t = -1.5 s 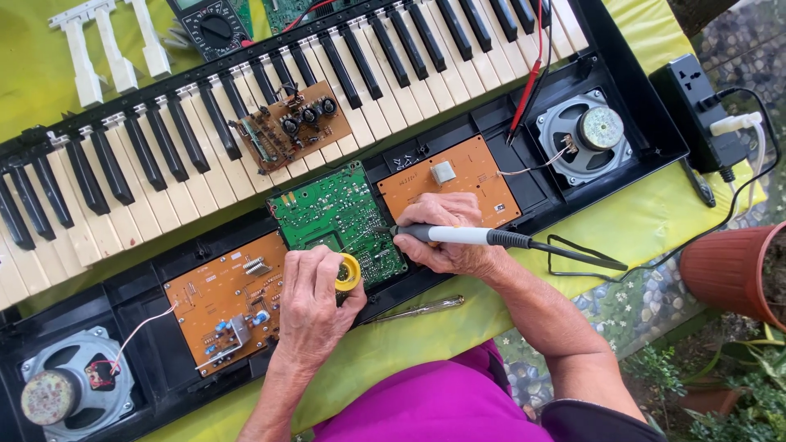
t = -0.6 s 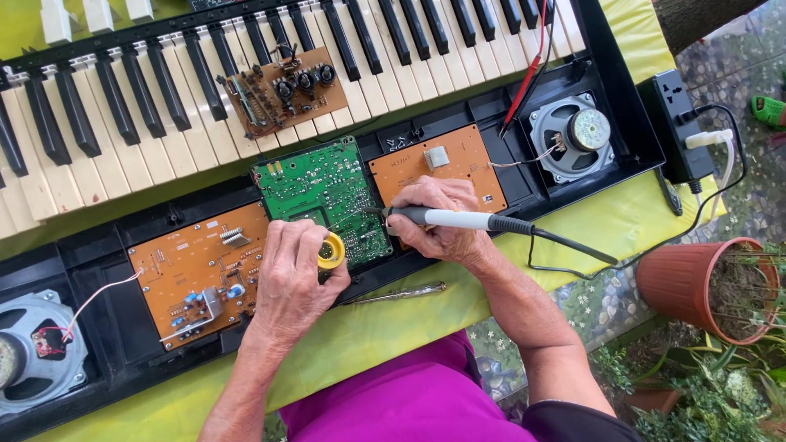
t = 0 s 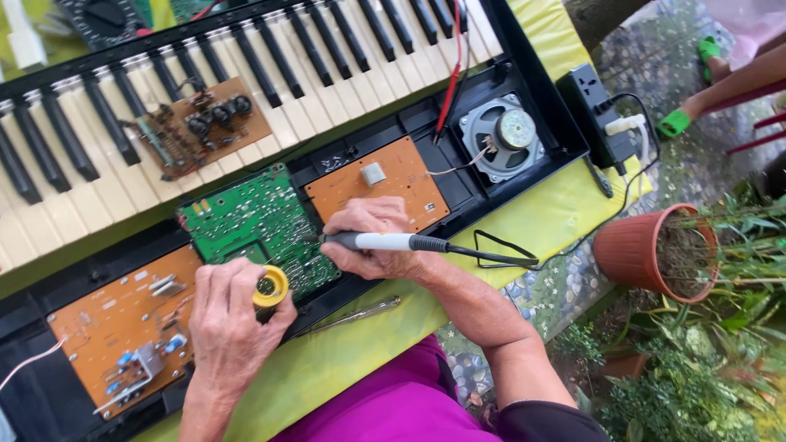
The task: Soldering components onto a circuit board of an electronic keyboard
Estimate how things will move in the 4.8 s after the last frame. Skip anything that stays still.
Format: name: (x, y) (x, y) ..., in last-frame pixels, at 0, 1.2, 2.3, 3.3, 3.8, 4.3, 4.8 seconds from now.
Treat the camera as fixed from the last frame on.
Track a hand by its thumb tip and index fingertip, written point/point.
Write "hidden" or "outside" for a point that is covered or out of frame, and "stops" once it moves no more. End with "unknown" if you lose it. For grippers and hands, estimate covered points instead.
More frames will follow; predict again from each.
white and grey soldering iron: (378, 242) (388, 221) (367, 230) (391, 204) (415, 180) (394, 168) (369, 176)
yellow solder wire spool: (269, 287) (263, 288) (256, 291) (262, 288) (261, 290) (236, 269) (232, 228)
left hand: (278, 279)/(259, 272) (279, 279)/(258, 273) (272, 288)/(262, 276) (276, 288)/(259, 277) (275, 291)/(258, 279) (246, 265)/(229, 261) (244, 233)/(226, 212)
right hand: (321, 246)/(329, 231) (329, 237)/(332, 203) (317, 224)/(315, 199) (333, 210)/(338, 178) (353, 190)/(356, 165) (334, 174)/(332, 153) (308, 182)/(314, 161)

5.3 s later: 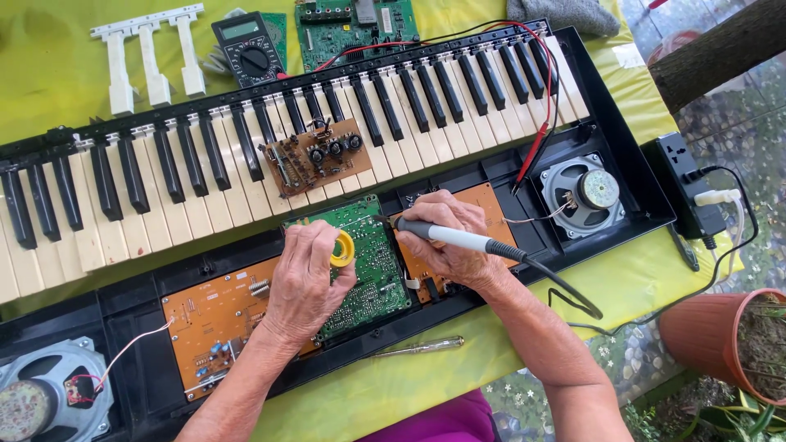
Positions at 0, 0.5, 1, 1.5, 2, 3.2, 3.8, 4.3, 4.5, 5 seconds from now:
white and grey soldering iron: (452, 237) (449, 242) (452, 238) (449, 240) (450, 228) (468, 249) (451, 242) (450, 248) stops
yellow solder wire spool: (339, 249) (338, 250) (339, 251) (341, 251) (342, 248) (343, 266) (340, 255) stops
left hand: (346, 254)/(340, 232) (342, 253)/(339, 237) (340, 255)/(338, 246) (344, 253)/(340, 245) (344, 260)/(338, 247) (342, 269)/(342, 266) (342, 259)/(341, 249) stops
right hand: (397, 230)/(404, 214) (395, 233)/(403, 215) (400, 230)/(408, 213) (396, 233)/(402, 217) (397, 226)/(404, 208) (415, 242)/(424, 223) (397, 229)/(403, 213) (396, 237)/(403, 221) stops

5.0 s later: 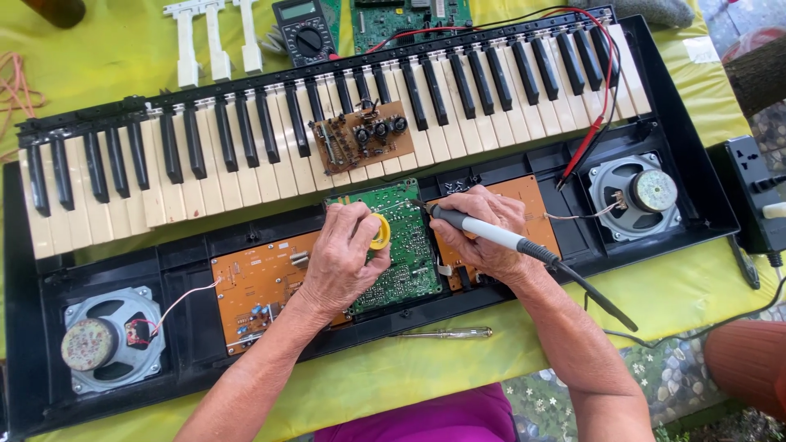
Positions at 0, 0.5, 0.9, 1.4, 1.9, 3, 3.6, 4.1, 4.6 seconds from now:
white and grey soldering iron: (484, 230) (484, 230) (485, 231) (487, 231) (493, 234) (518, 234) (526, 229) (503, 222) (494, 222)
right hand: (432, 216)/(438, 201) (430, 217)/(438, 202) (433, 215)/(439, 203) (434, 216)/(441, 202) (437, 217)/(444, 200) (457, 216)/(463, 201) (463, 211)/(468, 197) (448, 207)/(455, 197) (442, 210)/(446, 197)

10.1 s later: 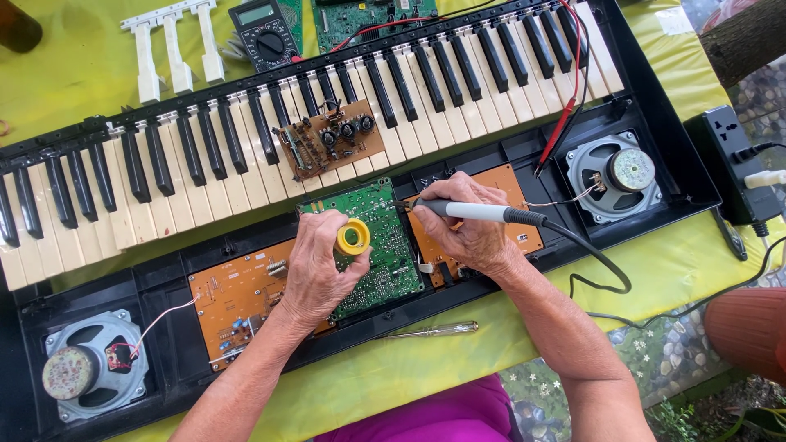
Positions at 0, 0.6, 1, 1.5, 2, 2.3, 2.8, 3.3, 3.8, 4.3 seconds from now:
white and grey soldering iron: (468, 210) (472, 212) (469, 212) (468, 215) (464, 218) (453, 224) (449, 226) (453, 226) stops
yellow solder wire spool: (352, 237) (353, 238) (355, 242) (353, 241) (337, 237) (336, 233) (337, 234) (340, 236) stops
left hand: (366, 244)/(347, 219) (366, 245)/(350, 220) (366, 247)/(351, 223) (363, 247)/(351, 222) (351, 242)/(331, 219) (350, 238)/(328, 214) (352, 240)/(330, 215) (352, 243)/(332, 221) stops
right hand: (416, 204)/(423, 194) (417, 205)/(424, 194) (416, 207)/(422, 198) (415, 210)/(421, 200) (406, 211)/(412, 195) (400, 216)/(405, 198) (398, 220)/(401, 203) (398, 221)/(405, 204) stops

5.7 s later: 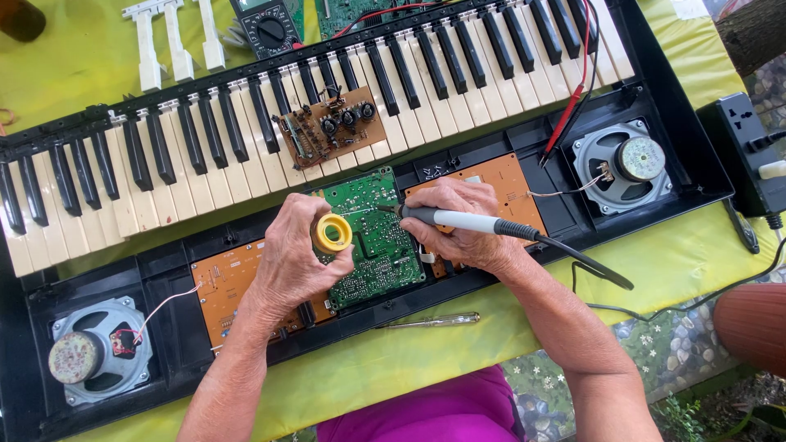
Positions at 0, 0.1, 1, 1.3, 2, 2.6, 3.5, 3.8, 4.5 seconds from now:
white and grey soldering iron: (458, 220) (449, 220) (443, 218) (441, 218) (442, 222) (428, 228) (442, 226) stops
yellow solder wire spool: (333, 233) (332, 234) (328, 222) (326, 221) (321, 221) (319, 219) (321, 225) (318, 225) (326, 241)
left hand: (346, 240)/(330, 212) (344, 241)/(329, 211) (341, 228)/(322, 202) (337, 227)/(320, 201) (334, 227)/(314, 202) (333, 226)/(311, 201) (335, 233)/(317, 206) (333, 233)/(312, 205) (337, 247)/(320, 227)
right hand: (400, 214)/(403, 202) (396, 214)/(401, 203) (394, 210)/(396, 193) (393, 210)/(394, 191) (393, 215)/(391, 194) (390, 217)/(381, 201) (392, 219)/(389, 201) (391, 222)/(388, 204) (389, 225)/(388, 208)

